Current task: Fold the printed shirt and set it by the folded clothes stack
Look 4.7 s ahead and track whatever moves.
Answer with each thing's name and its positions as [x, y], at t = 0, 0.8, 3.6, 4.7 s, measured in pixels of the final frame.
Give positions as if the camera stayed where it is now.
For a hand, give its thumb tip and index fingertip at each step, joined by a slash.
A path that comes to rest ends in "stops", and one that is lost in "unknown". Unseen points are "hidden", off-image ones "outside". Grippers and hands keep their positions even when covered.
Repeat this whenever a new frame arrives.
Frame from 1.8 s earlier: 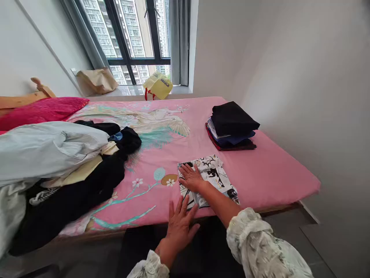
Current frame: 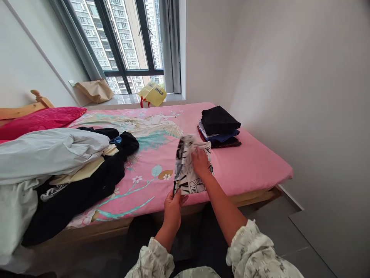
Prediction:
white printed shirt: [192, 166] [184, 179] stops
left hand: [181, 191]/[182, 188] [172, 199]/[170, 203] unknown

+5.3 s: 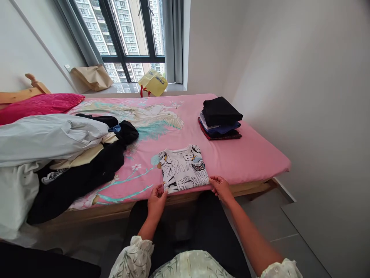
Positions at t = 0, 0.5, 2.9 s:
white printed shirt: [183, 169] [184, 169] [247, 152]
left hand: [168, 191]/[162, 186] [188, 194]/[188, 195] [220, 162]/[217, 161]
right hand: [209, 179]/[210, 179] [206, 180]/[205, 185] [265, 158]/[268, 162]

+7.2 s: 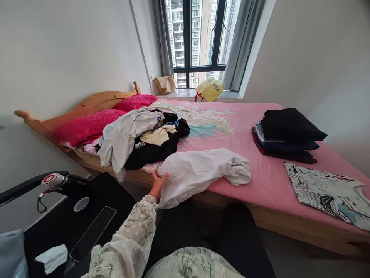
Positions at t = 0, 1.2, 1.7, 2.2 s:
plain white garment: [199, 171] [204, 210] [207, 198] [221, 193]
left hand: [169, 173]/[160, 169] [188, 273]/[193, 260] [201, 253]/[207, 248] [254, 229]/[275, 228]

